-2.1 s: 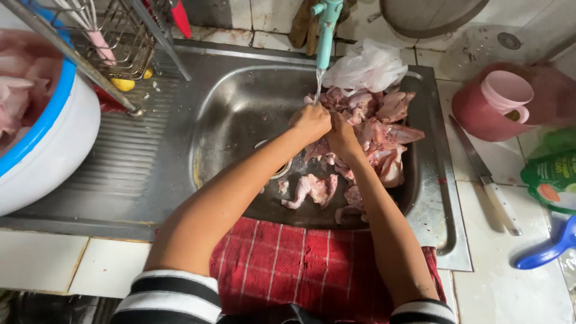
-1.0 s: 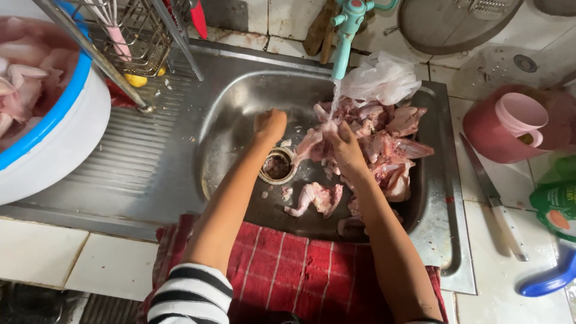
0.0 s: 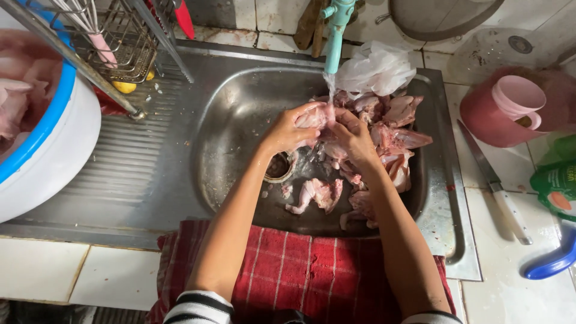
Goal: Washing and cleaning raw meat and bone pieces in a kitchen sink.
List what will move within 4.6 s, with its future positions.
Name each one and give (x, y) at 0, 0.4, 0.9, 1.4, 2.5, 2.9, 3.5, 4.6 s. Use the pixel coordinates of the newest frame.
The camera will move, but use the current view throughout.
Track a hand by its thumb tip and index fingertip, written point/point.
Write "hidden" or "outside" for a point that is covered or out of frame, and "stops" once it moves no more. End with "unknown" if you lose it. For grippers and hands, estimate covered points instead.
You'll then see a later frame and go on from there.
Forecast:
small pink raw chicken piece: (315, 118) (275, 113) hidden hidden hidden hidden hidden hidden
pale raw chicken wing with breast meat: (318, 193) (318, 193) (315, 184) (332, 148) (334, 124) (336, 126) (339, 123) (340, 135)
left hand: (319, 134)/(324, 105) (275, 119)/(283, 104) (122, 100)/(110, 76) (327, 133)/(323, 135) (308, 107)/(322, 124) (309, 107)/(330, 126) (328, 141)/(325, 139) (325, 141)/(323, 132)
right hand: (331, 120)/(325, 113) (314, 184)/(312, 176) (299, 171)/(310, 168) (332, 151)/(331, 138) (352, 108)/(346, 110) (362, 104)/(353, 106) (362, 103)/(355, 103) (351, 112)/(351, 109)

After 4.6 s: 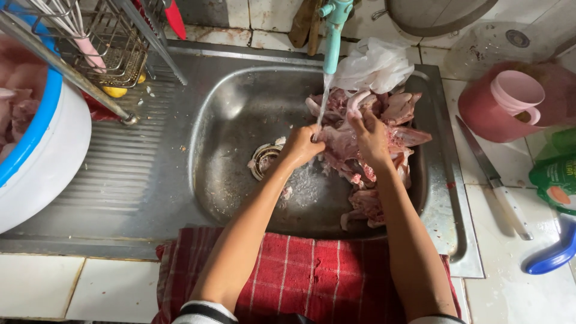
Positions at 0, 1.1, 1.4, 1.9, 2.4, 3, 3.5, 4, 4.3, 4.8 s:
pale raw chicken wing with breast meat: (342, 140) (314, 130) (314, 132) (314, 133) (335, 135) (336, 134) (317, 126) (323, 132) (330, 135) (348, 135)
left hand: (325, 144)/(323, 135) (317, 139)/(316, 140) (318, 143)/(316, 142) (290, 126)/(294, 131) (310, 136)/(311, 134) (313, 150)/(315, 149) (322, 136)/(320, 132) (290, 133)/(290, 136) (298, 134)/(304, 137) (329, 142)/(327, 143)
right hand: (351, 114)/(351, 111) (322, 143)/(325, 124) (320, 145)/(322, 125) (313, 141)/(315, 119) (346, 136)/(343, 112) (343, 137)/(345, 114) (328, 138)/(330, 121) (329, 133)/(331, 121) (340, 134)/(337, 121) (361, 131)/(356, 122)

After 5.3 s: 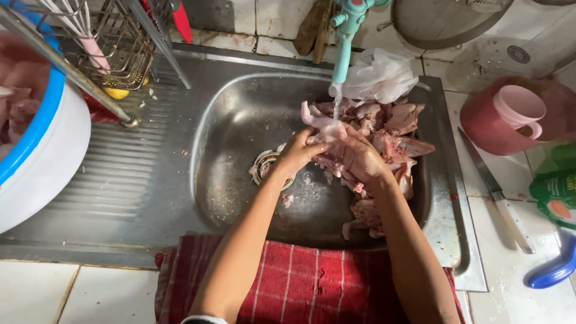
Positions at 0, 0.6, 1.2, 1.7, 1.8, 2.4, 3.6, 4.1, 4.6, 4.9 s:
pale raw chicken wing with breast meat: (328, 132) (317, 115) (315, 119) (324, 135) (326, 132) (321, 142) (331, 154) (323, 149) (311, 129) (318, 135)
left hand: (331, 146)/(325, 131) (308, 122)/(308, 109) (304, 124)/(304, 113) (303, 114)/(313, 148) (326, 130)/(314, 118) (320, 119)/(318, 130) (323, 127)/(325, 141) (312, 123)/(327, 130) (282, 115)/(302, 115) (297, 112)/(323, 121)
right hand: (344, 137)/(329, 123) (339, 131)/(319, 143) (351, 134)/(331, 135) (333, 140)/(326, 140) (338, 139)/(329, 138) (315, 143)/(320, 138) (345, 125)/(334, 135) (321, 143)/(320, 142) (314, 142)/(315, 132) (334, 129)/(332, 130)

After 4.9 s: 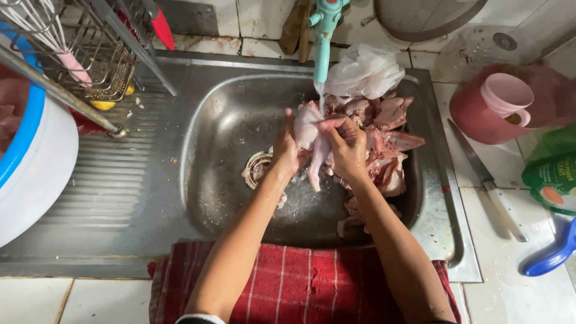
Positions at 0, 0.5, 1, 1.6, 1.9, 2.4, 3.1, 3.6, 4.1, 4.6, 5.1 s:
pale raw chicken wing with breast meat: (310, 131) (309, 132) (304, 126) (324, 128) (324, 129) (309, 118) (307, 121) (304, 122) (312, 118) (323, 131) (310, 120)
left hand: (287, 109)/(314, 117) (281, 109)/(307, 108) (276, 108)/(293, 111) (320, 118)/(325, 126) (322, 121)/(324, 130) (310, 114)/(307, 116) (312, 118)/(305, 113) (303, 114)/(297, 111) (311, 122)/(307, 109) (319, 148)/(319, 145) (304, 121)/(295, 115)
right hand: (325, 125)/(323, 126) (340, 121)/(335, 123) (322, 128)/(323, 125) (353, 111)/(345, 115) (376, 105)/(370, 122) (316, 136)/(322, 126) (315, 142)/(323, 135) (306, 157)/(306, 157) (342, 118)/(316, 125) (354, 102)/(327, 108) (332, 108)/(316, 108)

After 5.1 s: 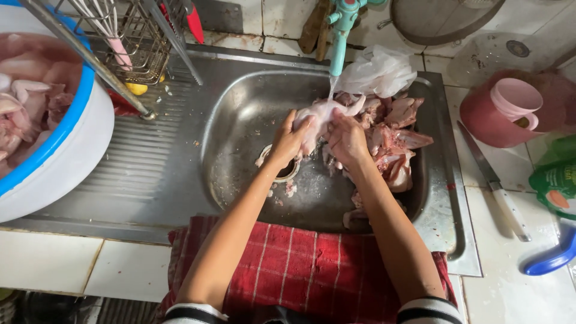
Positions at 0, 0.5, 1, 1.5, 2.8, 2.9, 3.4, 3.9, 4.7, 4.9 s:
pale raw chicken wing with breast meat: (320, 120) (329, 120) (201, 91) (13, 100) (35, 102) stops
pink raw chicken wing with skin: hidden hidden hidden hidden (299, 153) (303, 154) (304, 163) (280, 169) (295, 158) (298, 160)
reddish bony raw chicken piece: hidden hidden hidden hidden (326, 113) (333, 114) (348, 105) (416, 101) (286, 204) (286, 204)
left hand: (314, 121)/(306, 115) (319, 114)/(321, 114) (193, 69)/(189, 66) (21, 95)/(3, 86) (307, 131)/(324, 130) (310, 129)/(319, 142) (322, 140)/(328, 158) (309, 165)/(311, 174) (310, 128)/(324, 147) (311, 127)/(324, 150)
right hand: (341, 109)/(326, 108) (347, 110)/(328, 109) (324, 137)/(317, 139) (331, 148)/(329, 136) (365, 119)/(346, 153) (351, 118)/(323, 138) (346, 111)/(343, 107) (405, 105)/(408, 114) (311, 140)/(310, 130) (317, 147)/(312, 136)

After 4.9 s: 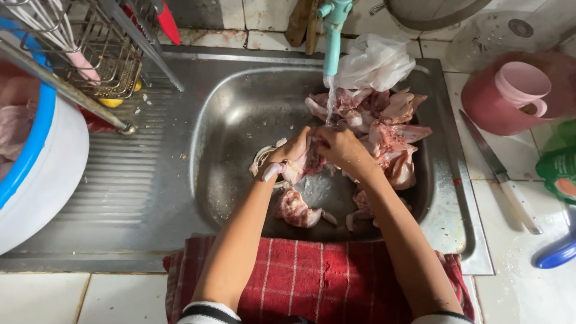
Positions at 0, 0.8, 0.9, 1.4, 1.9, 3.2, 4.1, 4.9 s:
pink raw chicken wing with skin: (301, 161) (306, 167) (301, 155) (309, 146) (298, 133) (334, 123) (315, 140) (320, 139)
left hand: (312, 125)/(327, 148) (328, 159)/(331, 168) (322, 140)/(331, 148) (309, 118)/(337, 123) (277, 106)/(297, 92) (312, 120)/(316, 109) (316, 123)/(317, 124) (323, 124)/(319, 125)
right hand: (321, 147)/(315, 135) (355, 117)/(349, 118) (351, 131)/(352, 135) (342, 125)/(340, 124) (329, 124)/(326, 127) (338, 126)/(329, 125) (319, 137)/(320, 114) (329, 124)/(332, 119)

